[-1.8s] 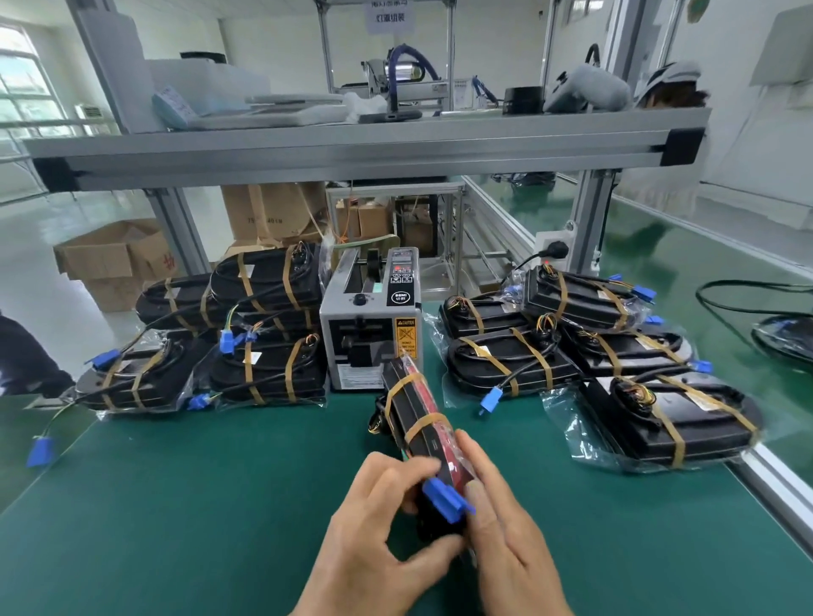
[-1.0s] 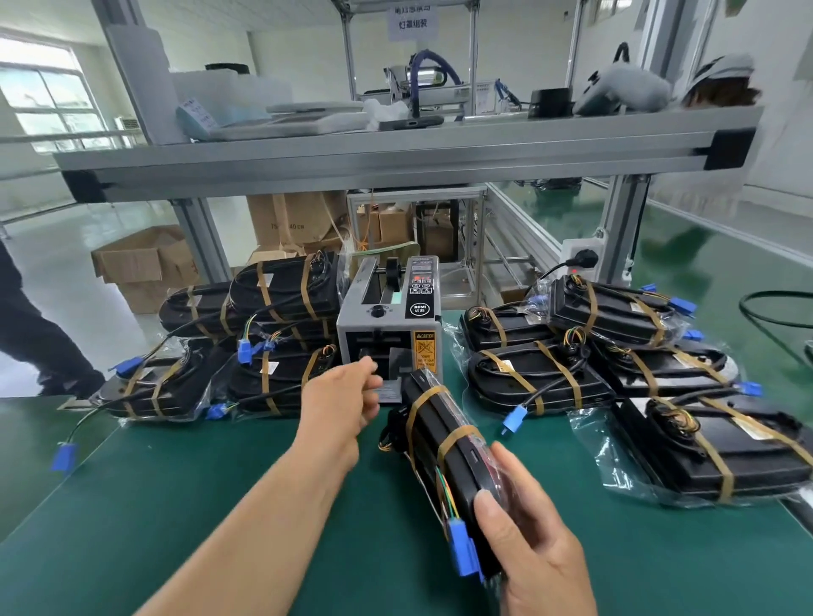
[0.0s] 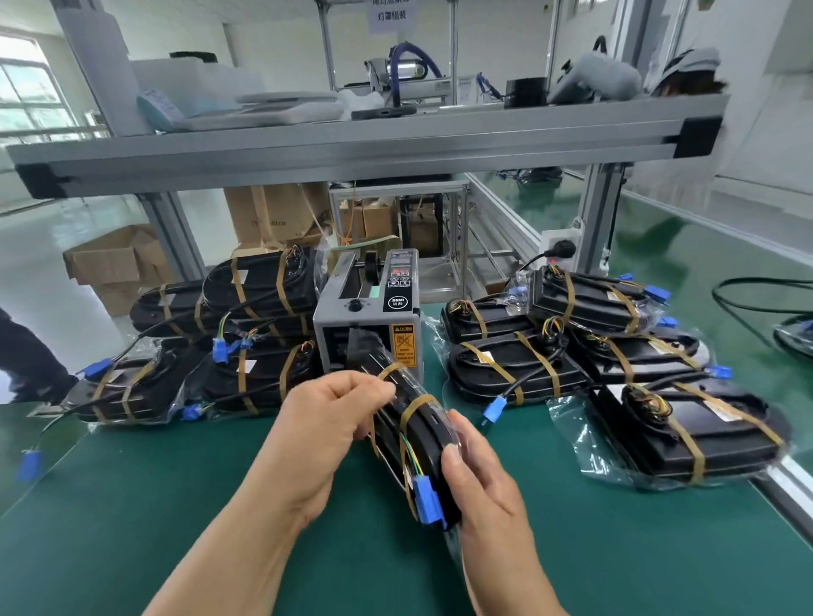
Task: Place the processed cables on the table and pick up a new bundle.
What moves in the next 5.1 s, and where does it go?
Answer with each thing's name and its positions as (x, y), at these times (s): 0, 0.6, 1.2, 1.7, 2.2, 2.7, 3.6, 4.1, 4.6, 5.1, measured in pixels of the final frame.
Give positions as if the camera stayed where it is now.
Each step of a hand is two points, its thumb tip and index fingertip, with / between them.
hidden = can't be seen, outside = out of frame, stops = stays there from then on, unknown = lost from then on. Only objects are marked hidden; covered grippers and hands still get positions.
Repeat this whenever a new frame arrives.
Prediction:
black lamp unit with taped cable and blue connector: (409, 432) (414, 454) (419, 454) (405, 449) (435, 493) (432, 500) (449, 504) (437, 511) stops
left hand: (392, 383)/(393, 405) (421, 416)/(416, 427) (429, 417)/(403, 404) (411, 393)/(408, 406) (354, 353)/(359, 361) (351, 342)/(346, 345) (379, 393)/(375, 398) (390, 393)/(381, 407) (392, 391)/(389, 411) (388, 394)/(386, 412)
right hand: (436, 460)/(431, 414) (453, 445)/(427, 416) (453, 443)/(427, 414) (415, 452)/(424, 411) (474, 526)/(473, 483) (473, 556)/(479, 471) (387, 413)/(408, 400) (401, 379)/(414, 401) (396, 380)/(407, 404) (397, 377)/(405, 402)

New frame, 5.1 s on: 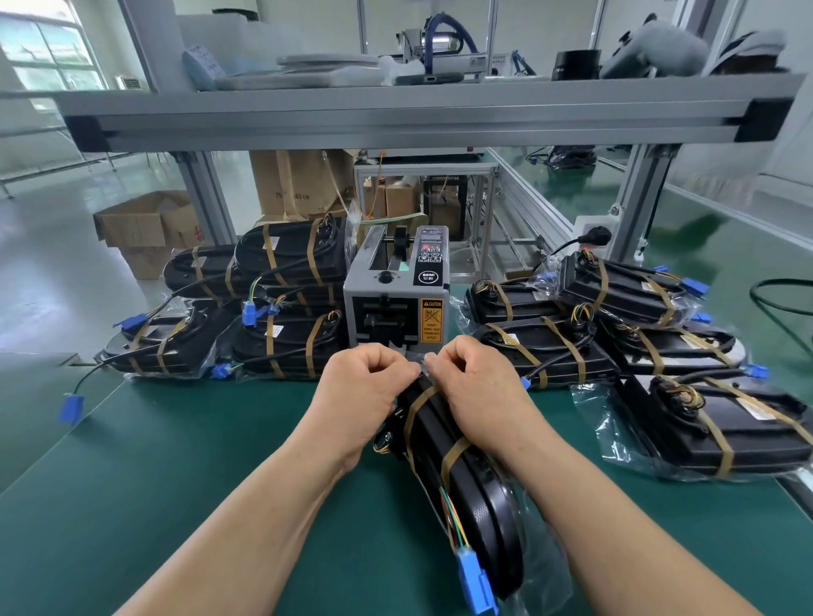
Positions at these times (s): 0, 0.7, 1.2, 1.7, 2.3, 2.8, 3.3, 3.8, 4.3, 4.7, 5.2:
black lamp unit with taped cable and blue connector: (457, 476) (458, 476) (458, 476) (480, 479) (496, 448) (504, 419) (496, 407) (501, 417) (507, 421) (505, 422) (502, 425)
left hand: (417, 364)/(416, 381) (423, 355)/(419, 365) (401, 371)/(408, 358) (408, 387)/(410, 384) (452, 246)/(456, 243) (376, 318)/(382, 325) (382, 316)/(378, 314) (482, 372)/(473, 382) (495, 371)/(492, 384) (498, 374)/(494, 385) (490, 368)/(468, 353)
right hand: (427, 349)/(434, 373) (432, 343)/(437, 373) (405, 347)/(435, 367) (397, 392)/(436, 404) (512, 426)/(457, 353) (544, 345)/(505, 332) (573, 336)/(481, 357) (574, 354)/(495, 359) (581, 365)/(494, 363) (581, 366)/(500, 355) (568, 371)/(496, 358)

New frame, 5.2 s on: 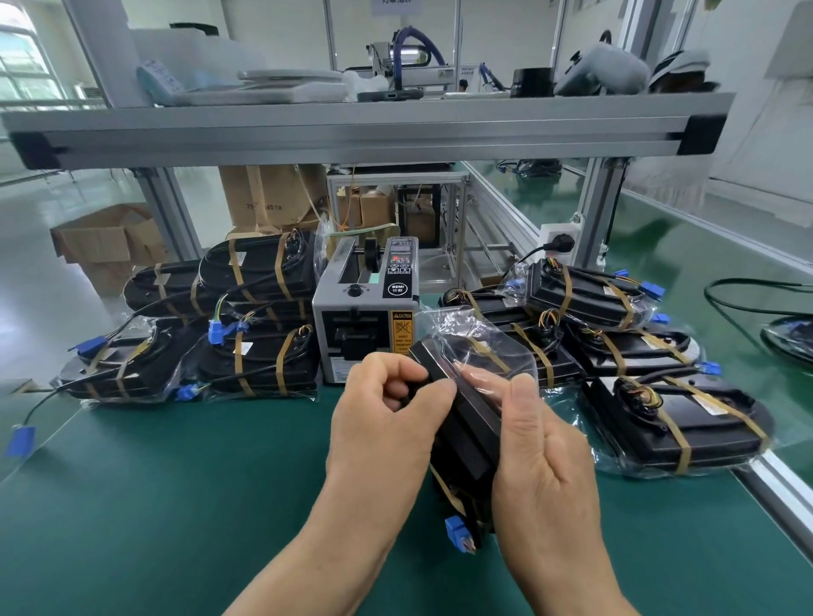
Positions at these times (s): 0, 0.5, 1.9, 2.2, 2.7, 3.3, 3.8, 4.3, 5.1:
black lamp unit with taped cable and blue connector: (466, 438) (475, 445) (414, 464) (415, 462) (419, 469) (424, 487) (433, 507) stops
left hand: (453, 381)/(433, 366) (480, 407)/(449, 372) (451, 536)/(409, 553) (441, 514)/(396, 551) (351, 328)/(353, 336) (366, 339)/(355, 349) (440, 481)/(428, 492) (449, 485)/(441, 496) (445, 484)/(436, 496)
right hand: (526, 382)/(458, 372) (546, 381)/(466, 372) (460, 481)/(473, 490) (435, 527)/(469, 514) (441, 510)/(478, 531) (441, 515)/(474, 534) (457, 499)/(468, 515) (462, 497)/(474, 517) (455, 499)/(470, 527)

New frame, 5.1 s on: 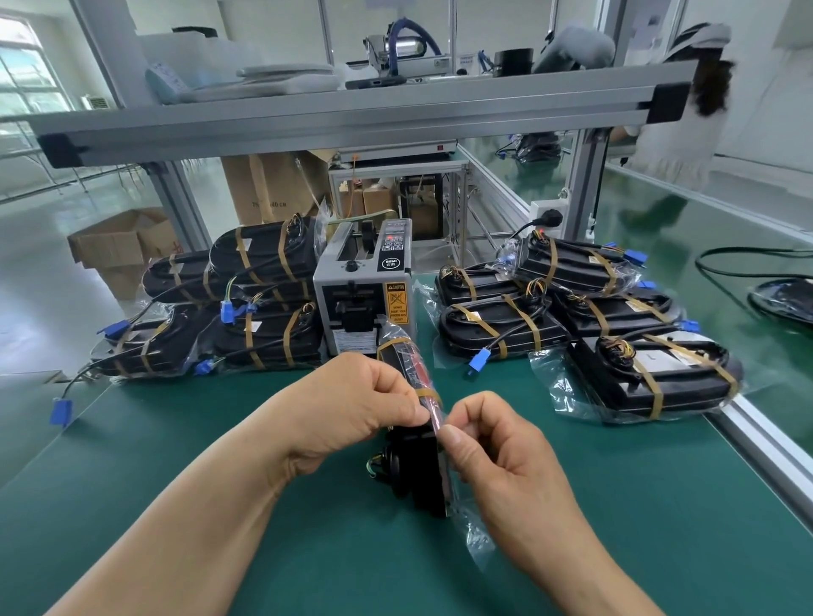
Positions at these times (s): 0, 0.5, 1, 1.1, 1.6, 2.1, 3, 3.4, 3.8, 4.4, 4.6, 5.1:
black lamp unit with taped cable and blue connector: (417, 434) (416, 432) (414, 428) (412, 429) (410, 426) (419, 416) (412, 416) stops
left hand: (429, 417)/(419, 423) (428, 402)/(412, 404) (439, 410)/(417, 403) (438, 401)/(414, 404) (434, 410)/(410, 405) (440, 418)/(411, 405) (345, 309)/(349, 315) (354, 304)/(350, 304) (398, 329)/(386, 335) (407, 348)/(398, 349) stops
right hand: (436, 427)/(447, 445) (438, 427)/(449, 443) (447, 429)/(452, 445) (450, 427)/(455, 447) (445, 428)/(447, 445) (384, 353)/(410, 338) (418, 330)/(426, 349) stops

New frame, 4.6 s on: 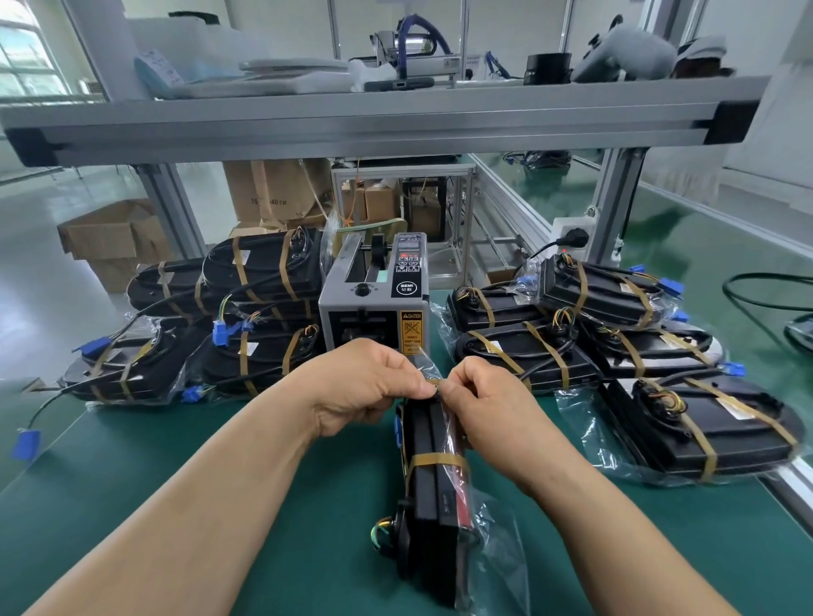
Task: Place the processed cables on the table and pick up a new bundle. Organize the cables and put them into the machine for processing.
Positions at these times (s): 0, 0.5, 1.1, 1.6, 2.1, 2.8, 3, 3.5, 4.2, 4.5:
black lamp unit with taped cable and blue connector: (434, 483) (432, 483) (431, 484) (431, 483) (426, 482) (452, 491) (469, 506) (425, 518) (260, 461) (214, 358)
left hand: (431, 395)/(422, 397) (434, 394)/(418, 395) (436, 376)/(422, 384) (448, 407)/(430, 382) (430, 407)/(426, 377) (419, 408)/(427, 382) (417, 437)/(448, 406) (333, 514)/(315, 442) (183, 455)/(193, 449) (160, 351)/(162, 366)
right hand: (438, 379)/(447, 400) (437, 377)/(446, 398) (437, 377)/(446, 398) (441, 377)/(445, 399) (435, 377)/(441, 398) (445, 379)/(434, 387) (391, 404)/(424, 413) (425, 507)/(386, 398) (324, 386)/(331, 346) (238, 377)/(255, 372)

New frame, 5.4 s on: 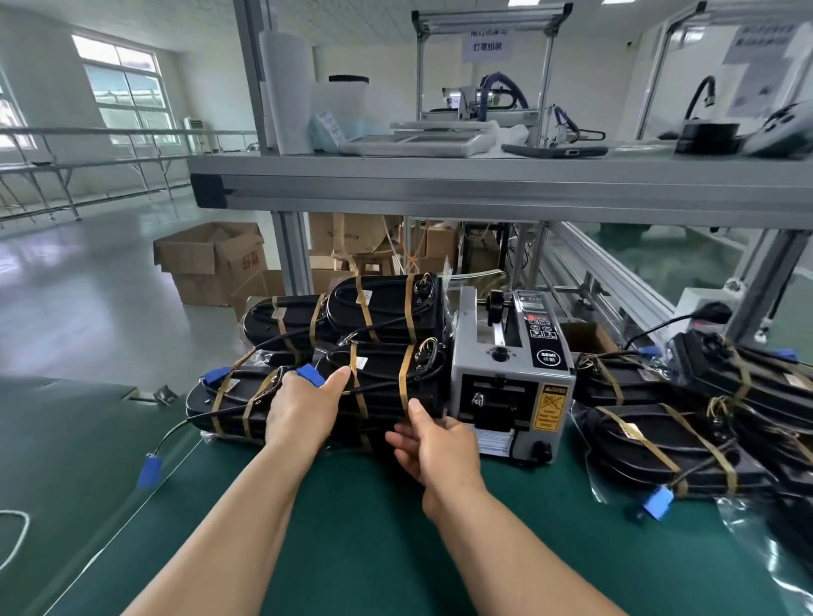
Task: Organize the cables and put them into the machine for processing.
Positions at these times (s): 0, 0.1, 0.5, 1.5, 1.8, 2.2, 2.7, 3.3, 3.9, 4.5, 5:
black lamp unit with taped cable and blue connector: (798, 540) (798, 540) (798, 540) outside outside outside (692, 551) (586, 569) (591, 563) (595, 558) (546, 519)
left hand: (341, 365)/(315, 396) (342, 363)/(313, 394) (323, 389)/(312, 404) outside outside outside outside/(689, 608) (684, 531)/(642, 501) (705, 479)/(641, 456) (763, 497)/(766, 477) outside
right hand: (410, 399)/(408, 410) (411, 399)/(410, 419) (443, 424)/(440, 436) outside outside outside outside outside/(636, 478) outside/(634, 484) outside/(619, 497) outside/(610, 528)

